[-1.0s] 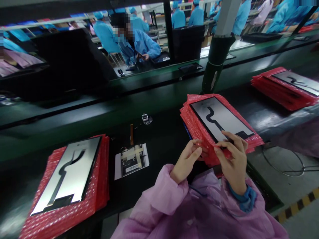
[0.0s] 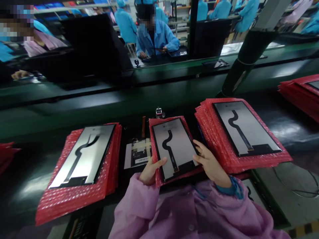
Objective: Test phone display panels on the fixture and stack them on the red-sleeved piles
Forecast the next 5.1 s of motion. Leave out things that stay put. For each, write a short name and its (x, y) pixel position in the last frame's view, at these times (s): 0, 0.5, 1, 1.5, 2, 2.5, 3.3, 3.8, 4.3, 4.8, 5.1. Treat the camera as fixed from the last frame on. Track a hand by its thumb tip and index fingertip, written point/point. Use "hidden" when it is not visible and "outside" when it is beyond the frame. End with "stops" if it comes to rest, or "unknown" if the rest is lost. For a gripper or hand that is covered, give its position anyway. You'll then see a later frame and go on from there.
display panel with black ribbon cable: (174, 147) (175, 139) (174, 141) (171, 139) stops
red bubble-wrap sleeve: (174, 151) (175, 145) (174, 146) (170, 143) stops
orange flex test cable: (144, 127) (144, 127) (144, 127) (139, 128) (135, 133) (141, 130) (152, 132) (157, 140) stops
left hand: (169, 157)/(167, 154) (162, 157)/(161, 148) (142, 136)/(143, 133) (142, 132)/(135, 120) (130, 126)/(131, 126) (139, 129)/(143, 129) (151, 133)/(152, 136) (155, 139)/(154, 143) (155, 140)/(155, 143) (157, 140)/(155, 144) (158, 142)/(155, 145)
right hand: (193, 155)/(192, 140) (190, 148)/(191, 134) (186, 147)/(187, 135) (162, 151)/(165, 129) (166, 146)/(161, 129) (167, 140)/(158, 129) (159, 137)/(161, 145) (159, 139)/(162, 143) (159, 139)/(161, 143) (157, 142)/(161, 144) (156, 144)/(160, 145)

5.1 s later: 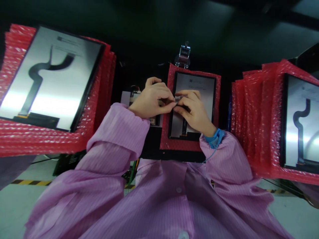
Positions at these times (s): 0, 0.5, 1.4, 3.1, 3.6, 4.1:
display panel with black ribbon cable: (193, 106) (193, 106) (196, 110) hidden (185, 89) (180, 88)
orange flex test cable: (173, 102) (159, 87) (159, 87) hidden hidden hidden
left hand: (175, 104)/(169, 106) (148, 108)/(150, 107) (164, 126)/(168, 117) unknown
right hand: (173, 107)/(176, 110) (188, 95)/(181, 94) (207, 124)/(210, 114) (182, 126)/(193, 100) (161, 110)/(172, 51) (181, 113)/(179, 91)

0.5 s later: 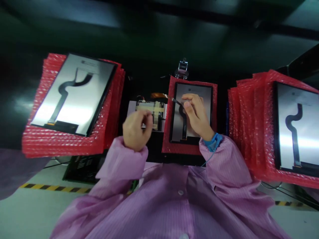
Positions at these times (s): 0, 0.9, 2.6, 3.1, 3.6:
display panel with black ribbon cable: (192, 114) (194, 116) hidden (183, 98) (179, 97)
left hand: (151, 115)/(153, 113) (165, 131)/(169, 122) unknown
right hand: (186, 102)/(180, 101) (206, 128)/(208, 119) (181, 130)/(191, 107) (162, 117)/(170, 69) (179, 118)/(176, 100)

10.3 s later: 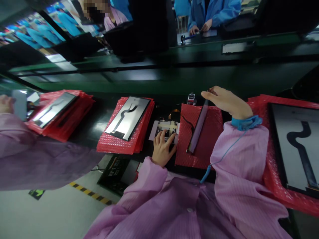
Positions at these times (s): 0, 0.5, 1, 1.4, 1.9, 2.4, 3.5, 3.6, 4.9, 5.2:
display panel with black ribbon cable: (199, 125) (219, 133) (202, 129) (200, 130) (200, 130) (200, 130) (200, 132) (200, 132) (120, 118) (122, 119)
red bubble-wrap sleeve: (200, 137) (200, 137) (200, 137) (200, 137) (200, 137) (200, 137) (200, 137) (200, 137) (119, 127) (121, 124)
orange flex test cable: (175, 112) (175, 112) (175, 112) (175, 112) (179, 124) (179, 124) (172, 110) stops
left hand: (175, 144)/(175, 135) (181, 152)/(184, 139) (178, 150)/(183, 138) (176, 138)/(182, 135) (178, 122)/(177, 126) (179, 123)/(178, 127) (189, 130)/(192, 118) (188, 130)/(192, 118) (112, 110)/(103, 112) unknown
right hand: (201, 92)/(206, 98) (231, 107)/(231, 94) (218, 114)/(218, 105) (187, 118)/(186, 118) (180, 126)/(180, 127) (180, 125)/(182, 128) (222, 108)/(219, 107) (221, 107)/(219, 106) (207, 106)/(209, 107) (207, 107)/(209, 107)

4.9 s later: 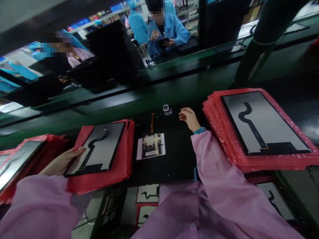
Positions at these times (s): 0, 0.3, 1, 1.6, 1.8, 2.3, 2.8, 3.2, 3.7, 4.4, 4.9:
display panel with black ribbon cable: (262, 123) (262, 123) (262, 123) (262, 123) (262, 123) (262, 123) (262, 123) (262, 123) (258, 124) (215, 142) (185, 139)
red bubble-wrap sleeve: (262, 127) (262, 127) (262, 127) (262, 127) (262, 127) (262, 127) (262, 127) (258, 128) (257, 130) (212, 147) (183, 143)
right hand: (180, 111)/(182, 111) (181, 112)/(182, 111) (179, 119)/(176, 118) (166, 111)/(164, 101) (165, 112)/(163, 104) (172, 114)/(172, 105) (218, 154)/(218, 143) (243, 156)/(241, 153) (252, 159)/(245, 156) (202, 193)/(196, 186) (197, 164)/(197, 157)

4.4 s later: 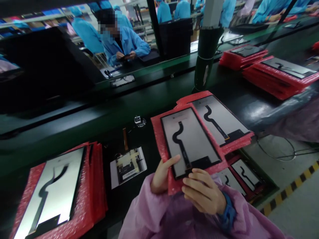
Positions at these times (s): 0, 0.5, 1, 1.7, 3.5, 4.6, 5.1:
display panel with black ribbon cable: (189, 141) (164, 146) stops
red bubble-wrap sleeve: (188, 146) (164, 150) stops
blue pen: (181, 133) (181, 133) (181, 133) (176, 159) (263, 136) (287, 146) (176, 158)
blue pen cap: hidden hidden hidden (172, 171) (159, 180) (156, 183) (167, 180)
left hand: (181, 156)/(183, 156) (158, 159)/(155, 153) (168, 166)/(168, 157) (175, 174)/(174, 167) (161, 177)/(161, 171) (159, 180)/(160, 175) (166, 183)/(175, 177)
right hand: (188, 192)/(182, 188) (181, 167)/(179, 159) (186, 154)/(183, 145) (171, 166)/(171, 166) (236, 128)/(241, 134) (256, 129)/(259, 141) (169, 154)/(174, 167)

